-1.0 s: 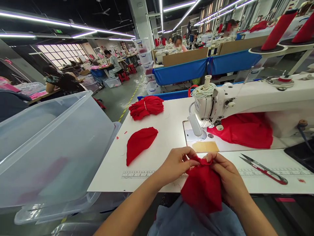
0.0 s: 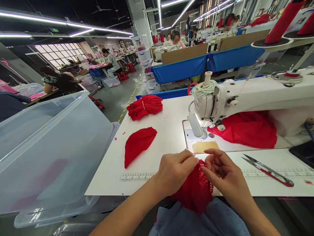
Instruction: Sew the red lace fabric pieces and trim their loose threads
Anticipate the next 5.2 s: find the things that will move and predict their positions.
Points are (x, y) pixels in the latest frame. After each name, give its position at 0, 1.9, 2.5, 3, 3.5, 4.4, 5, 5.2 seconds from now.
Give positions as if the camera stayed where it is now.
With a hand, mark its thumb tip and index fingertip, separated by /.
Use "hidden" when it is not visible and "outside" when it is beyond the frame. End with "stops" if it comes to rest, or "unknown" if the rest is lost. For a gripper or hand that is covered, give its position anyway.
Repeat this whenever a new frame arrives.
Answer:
red lace fabric piece: (197, 187) (215, 166) (211, 162) (209, 159) (209, 156) stops
right hand: (201, 165)/(204, 157) (211, 138)/(202, 139) (215, 139)/(201, 139) (218, 140)/(202, 139) (217, 137)/(201, 135) (209, 135)/(201, 136) stops

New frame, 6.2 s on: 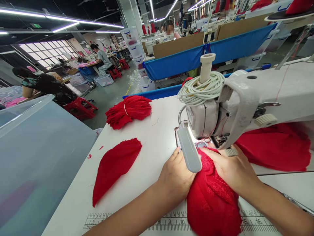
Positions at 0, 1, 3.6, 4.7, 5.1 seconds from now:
left hand: (198, 163)/(203, 162) (197, 165)/(199, 163) (196, 166)/(200, 161) (191, 170)/(195, 165) (189, 168)/(196, 161)
right hand: (213, 153)/(201, 149) (214, 151)/(202, 149) (219, 144)/(219, 151) (195, 153)/(196, 154) (200, 158)/(202, 154)

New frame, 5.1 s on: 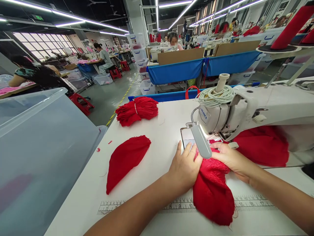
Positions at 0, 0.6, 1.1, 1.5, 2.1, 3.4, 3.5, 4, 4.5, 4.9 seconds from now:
red lace fabric piece: (213, 186) (214, 185) (212, 185) (218, 181) (221, 180) (222, 182) (222, 182) (222, 182) (221, 182) (219, 180)
left hand: (196, 161)/(201, 156) (201, 160)/(203, 162) (202, 158)/(203, 163) (223, 177)/(208, 158) (227, 183)/(210, 157) (223, 183)/(208, 155) (223, 183)/(208, 155) (219, 180)/(207, 151) (216, 178)/(206, 153) (216, 175)/(206, 152)
right hand: (205, 152)/(206, 150) (208, 154)/(205, 156) (209, 153)/(207, 156) (214, 152)/(205, 151) (216, 151)/(206, 149) (215, 149)/(206, 146) (215, 148)/(206, 147) (213, 148)/(212, 154) (207, 151)/(211, 154) (210, 148)/(213, 153)

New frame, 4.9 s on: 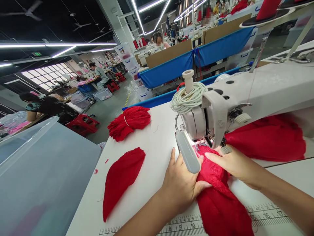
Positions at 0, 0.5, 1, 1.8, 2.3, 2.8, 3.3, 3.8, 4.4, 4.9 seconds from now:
red lace fabric piece: (220, 193) (215, 193) (214, 190) (215, 189) (215, 190) (214, 189) (214, 189) (211, 187) (215, 186) (216, 187)
left hand: (214, 189)/(202, 158) (216, 199)/(202, 160) (208, 190)/(202, 159) (207, 190)/(202, 158) (208, 189)/(202, 157) (208, 186)/(201, 156) (213, 190)/(200, 157) (209, 179)/(201, 161) (216, 187)/(206, 156) (216, 188)/(203, 157)
right hand: (205, 154)/(209, 159) (207, 159)/(204, 156) (208, 159)/(212, 161) (212, 158)/(220, 159) (210, 158)/(217, 159) (208, 156)/(219, 157) (208, 157)/(219, 159) (205, 158)/(209, 164) (212, 158)/(210, 163) (214, 157)/(217, 161)

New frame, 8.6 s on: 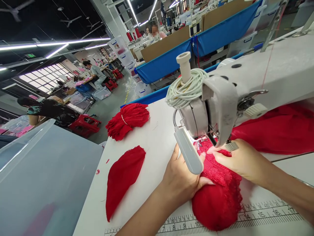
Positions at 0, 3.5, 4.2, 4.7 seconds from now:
left hand: (220, 185)/(206, 154) (218, 191)/(204, 150) (218, 191)/(203, 150) (218, 193)/(203, 151)

